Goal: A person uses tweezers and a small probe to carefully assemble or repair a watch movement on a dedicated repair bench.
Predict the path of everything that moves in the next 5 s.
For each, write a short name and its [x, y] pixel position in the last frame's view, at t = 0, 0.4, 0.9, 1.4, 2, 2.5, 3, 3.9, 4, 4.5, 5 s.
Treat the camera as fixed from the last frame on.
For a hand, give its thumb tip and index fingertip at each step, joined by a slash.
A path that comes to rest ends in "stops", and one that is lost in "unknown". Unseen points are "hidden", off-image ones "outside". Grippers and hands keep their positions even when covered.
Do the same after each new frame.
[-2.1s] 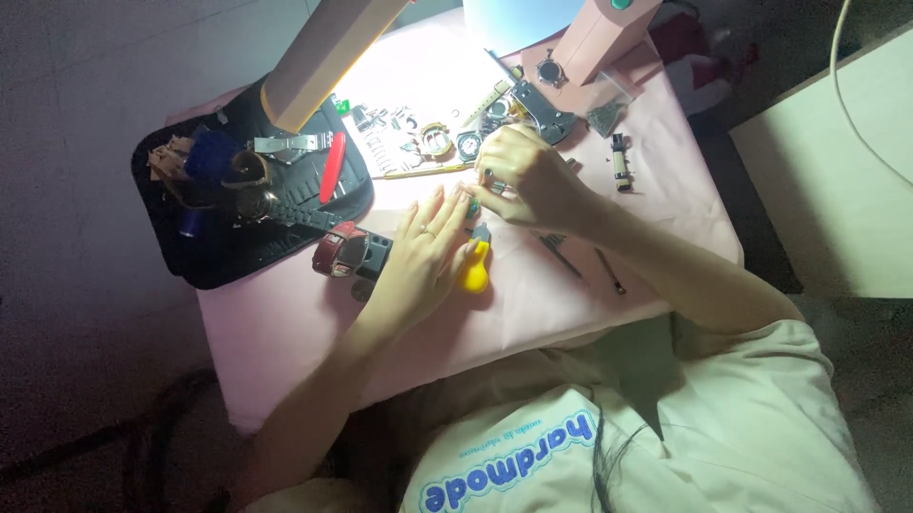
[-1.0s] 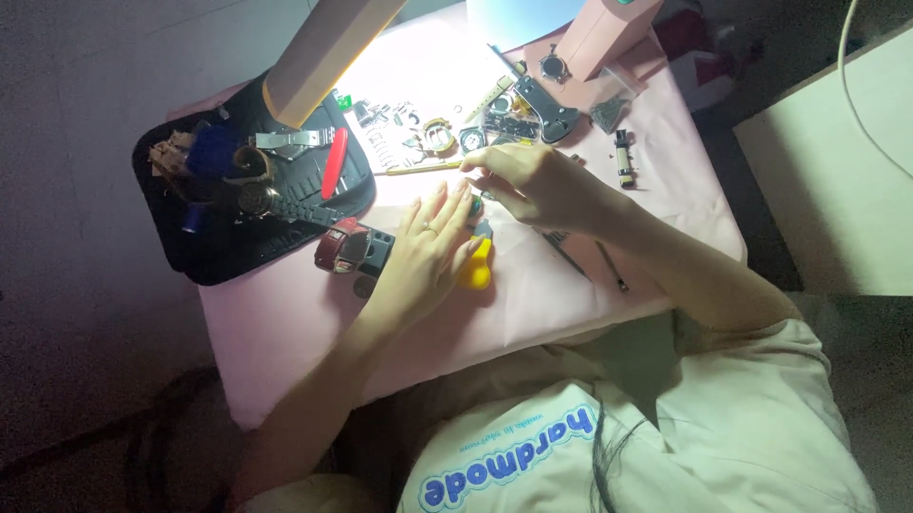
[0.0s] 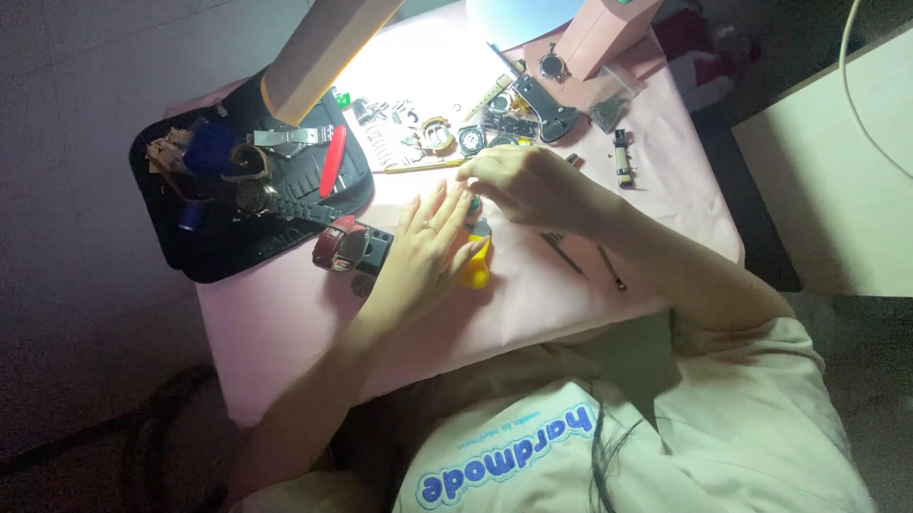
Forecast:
right hand: [465, 186]/[467, 182] [465, 188]/[463, 170] [465, 189]/[449, 176] [461, 190]/[462, 179] [464, 189]/[454, 182] [460, 187]/[470, 184] [459, 191]/[460, 167] [458, 189]/[451, 172] [459, 189]/[453, 173] [460, 190]/[443, 159] [464, 188]/[439, 169]

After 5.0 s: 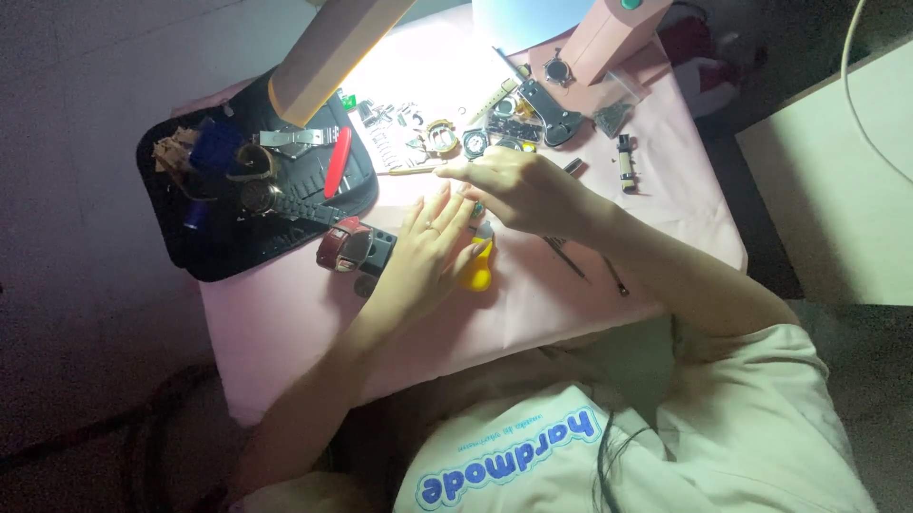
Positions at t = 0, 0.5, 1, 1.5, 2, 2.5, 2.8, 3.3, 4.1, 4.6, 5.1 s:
right hand: [468, 190]/[444, 171] [466, 189]/[460, 163] [469, 190]/[447, 133] [466, 192]/[449, 139] [472, 189]/[453, 137] [470, 193]/[454, 135] [471, 189]/[455, 130] [470, 188]/[454, 143] [473, 188]/[445, 144] [471, 187]/[446, 147] [470, 189]/[451, 157]

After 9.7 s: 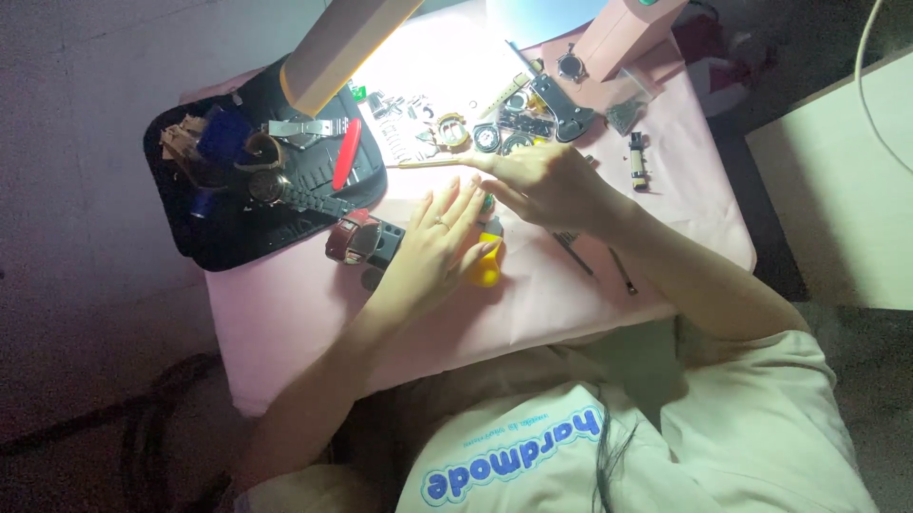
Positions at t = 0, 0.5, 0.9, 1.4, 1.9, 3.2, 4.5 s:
left hand: [493, 245]/[486, 192] [496, 245]/[485, 192] [492, 236]/[484, 186] [481, 231]/[483, 204] [481, 231]/[486, 206] [487, 235]/[477, 201] [489, 236]/[475, 197]
right hand: [483, 186]/[469, 157] [486, 186]/[469, 158] [502, 169]/[481, 145] [501, 169]/[476, 149] [498, 171]/[474, 150] [493, 175]/[470, 151] [486, 182]/[470, 159]

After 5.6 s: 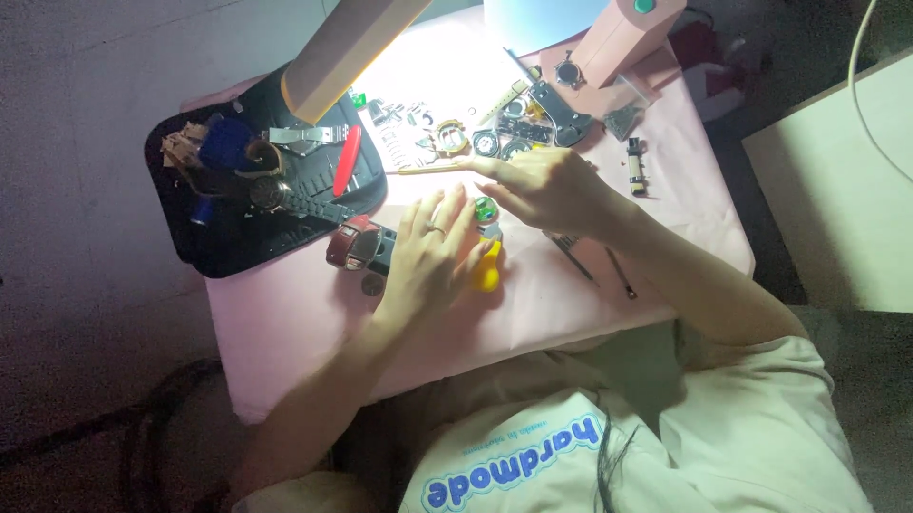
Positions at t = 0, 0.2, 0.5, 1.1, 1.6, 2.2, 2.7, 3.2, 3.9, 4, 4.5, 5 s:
right hand: [484, 187]/[468, 163] [484, 188]/[467, 164] [484, 189]/[469, 166] [485, 189]/[469, 166] [490, 186]/[467, 170] [489, 194]/[456, 172] [483, 196]/[459, 150] [487, 194]/[459, 164] [483, 195]/[468, 185] [485, 199]/[483, 194] [482, 197]/[471, 187] [484, 196]/[467, 183]

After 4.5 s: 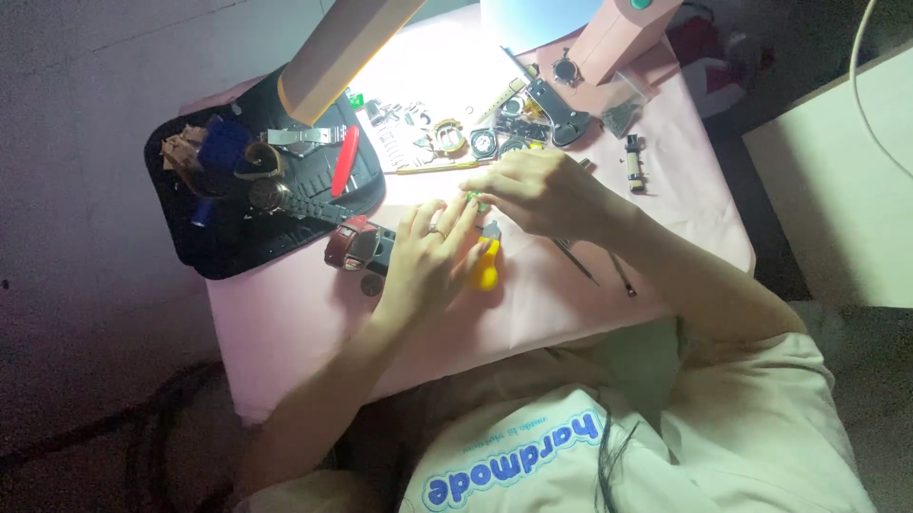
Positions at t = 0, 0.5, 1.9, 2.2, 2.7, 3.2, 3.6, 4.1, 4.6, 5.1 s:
right hand: [479, 195]/[467, 186] [481, 195]/[464, 182] [482, 198]/[479, 184] [481, 198]/[473, 184] [484, 200]/[478, 179] [489, 197]/[516, 192] [483, 197]/[494, 185] [479, 198]/[485, 184] [491, 201]/[507, 194] [482, 199]/[504, 190]

